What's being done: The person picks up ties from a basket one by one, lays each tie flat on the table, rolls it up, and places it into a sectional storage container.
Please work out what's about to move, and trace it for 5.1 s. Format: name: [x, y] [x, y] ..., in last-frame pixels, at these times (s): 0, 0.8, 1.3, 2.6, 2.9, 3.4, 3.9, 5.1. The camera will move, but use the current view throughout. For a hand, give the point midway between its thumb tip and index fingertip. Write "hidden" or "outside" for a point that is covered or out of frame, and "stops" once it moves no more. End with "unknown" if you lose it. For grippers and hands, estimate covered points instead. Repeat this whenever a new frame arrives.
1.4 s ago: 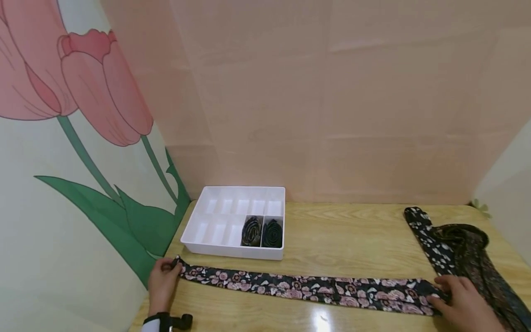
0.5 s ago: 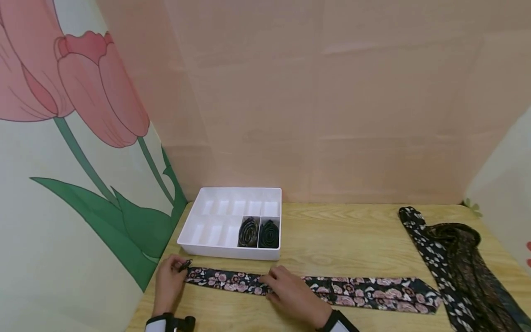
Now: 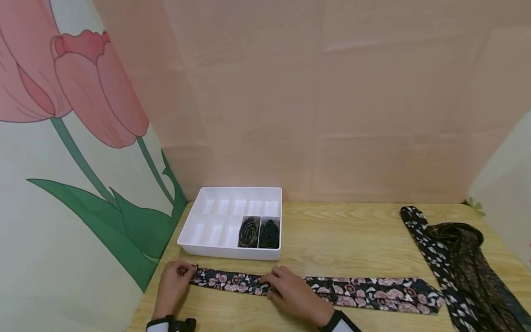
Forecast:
black tie with pink floral pattern: [317, 288] [320, 289] [322, 289] [328, 289] [330, 290] stops
left hand: [205, 267] [216, 270] [220, 269] [243, 274] [262, 277] [257, 285] [261, 284] [277, 285]
right hand: [277, 287] [277, 287] [277, 288] [277, 288] [277, 288] [277, 288] [263, 280] [278, 286]

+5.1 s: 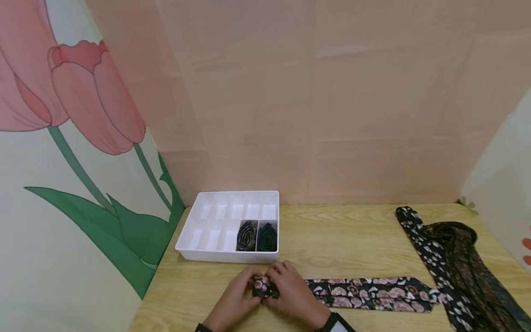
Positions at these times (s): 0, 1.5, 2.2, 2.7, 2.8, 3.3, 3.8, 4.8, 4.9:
black tie with pink floral pattern: [330, 293] [326, 293] [269, 290] [270, 290] [271, 291] [268, 289] [269, 289] [275, 290] [275, 289]
left hand: [276, 288] [274, 289] [279, 289] [281, 291] [282, 290] [280, 287] [282, 286] [290, 288] [289, 288]
right hand: [277, 289] [280, 292] [284, 294] [284, 294] [288, 295] [288, 293] [286, 293] [293, 296] [291, 294]

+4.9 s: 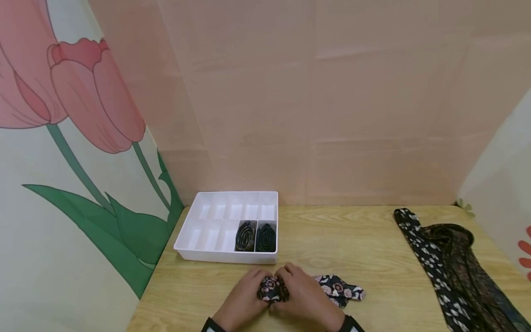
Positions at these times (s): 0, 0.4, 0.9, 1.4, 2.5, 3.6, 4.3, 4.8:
black tie with pink floral pattern: [272, 290] [275, 288] [277, 287] [278, 288] [279, 287] [279, 290] [280, 285] [279, 280]
left hand: [286, 288] [286, 287] [289, 286] [289, 287] [291, 284] [295, 286] [296, 280] [294, 281]
right hand: [288, 295] [292, 295] [295, 293] [296, 295] [299, 292] [296, 296] [294, 291] [294, 282]

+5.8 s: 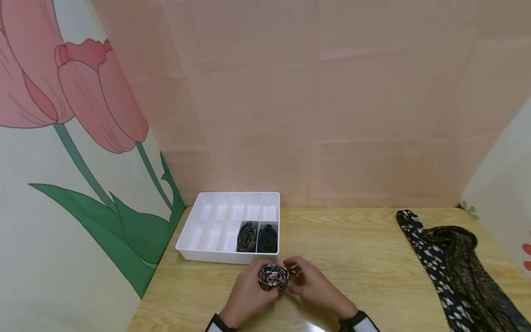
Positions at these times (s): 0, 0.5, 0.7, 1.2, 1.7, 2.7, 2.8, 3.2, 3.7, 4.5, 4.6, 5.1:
black tie with pink floral pattern: [273, 277] [238, 240] [225, 231] [222, 230] [229, 230] [230, 232] [230, 232] [232, 233] [231, 233] stops
dark brown patterned tie: [465, 270] [465, 270] [465, 270] [465, 270] [465, 270] [465, 270] [465, 270] [465, 270] [465, 270] [465, 270] [465, 270] [471, 261]
left hand: [289, 277] [253, 239] [241, 229] [237, 229] [243, 232] [242, 236] [242, 237] [243, 237] [243, 234] [262, 252] [263, 254] [265, 257]
right hand: [298, 277] [300, 279] [300, 278] [300, 278] [300, 278] [299, 278] [299, 278] [299, 278] [301, 276] [403, 243] [438, 244] [503, 273]

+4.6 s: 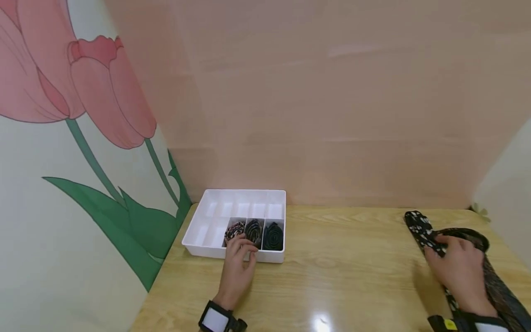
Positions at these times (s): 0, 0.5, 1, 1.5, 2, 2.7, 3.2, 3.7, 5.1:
dark brown patterned tie: [484, 267] [484, 265] [484, 263] [461, 258] [398, 257] [335, 280] [331, 282] [332, 286] [355, 265]
left hand: [268, 252] [271, 255] [273, 257] [280, 260] [297, 270] [322, 270] [328, 272] [338, 277] [261, 269]
right hand: [448, 246] [516, 278] [517, 270] [476, 260] [406, 255] [347, 267] [340, 268] [338, 284] [398, 271]

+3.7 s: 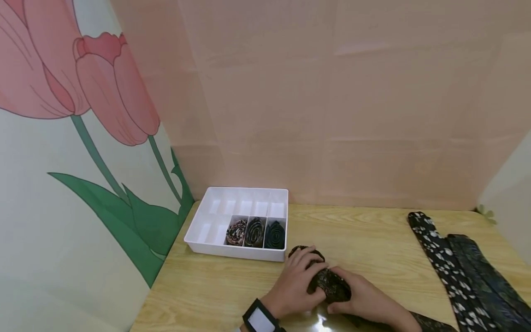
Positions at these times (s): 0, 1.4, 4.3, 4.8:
dark brown patterned tie: [334, 286] [357, 266] [329, 286] [329, 288]
left hand: [339, 276] [262, 267] [203, 259] [203, 256]
right hand: [340, 284] [400, 272] unknown

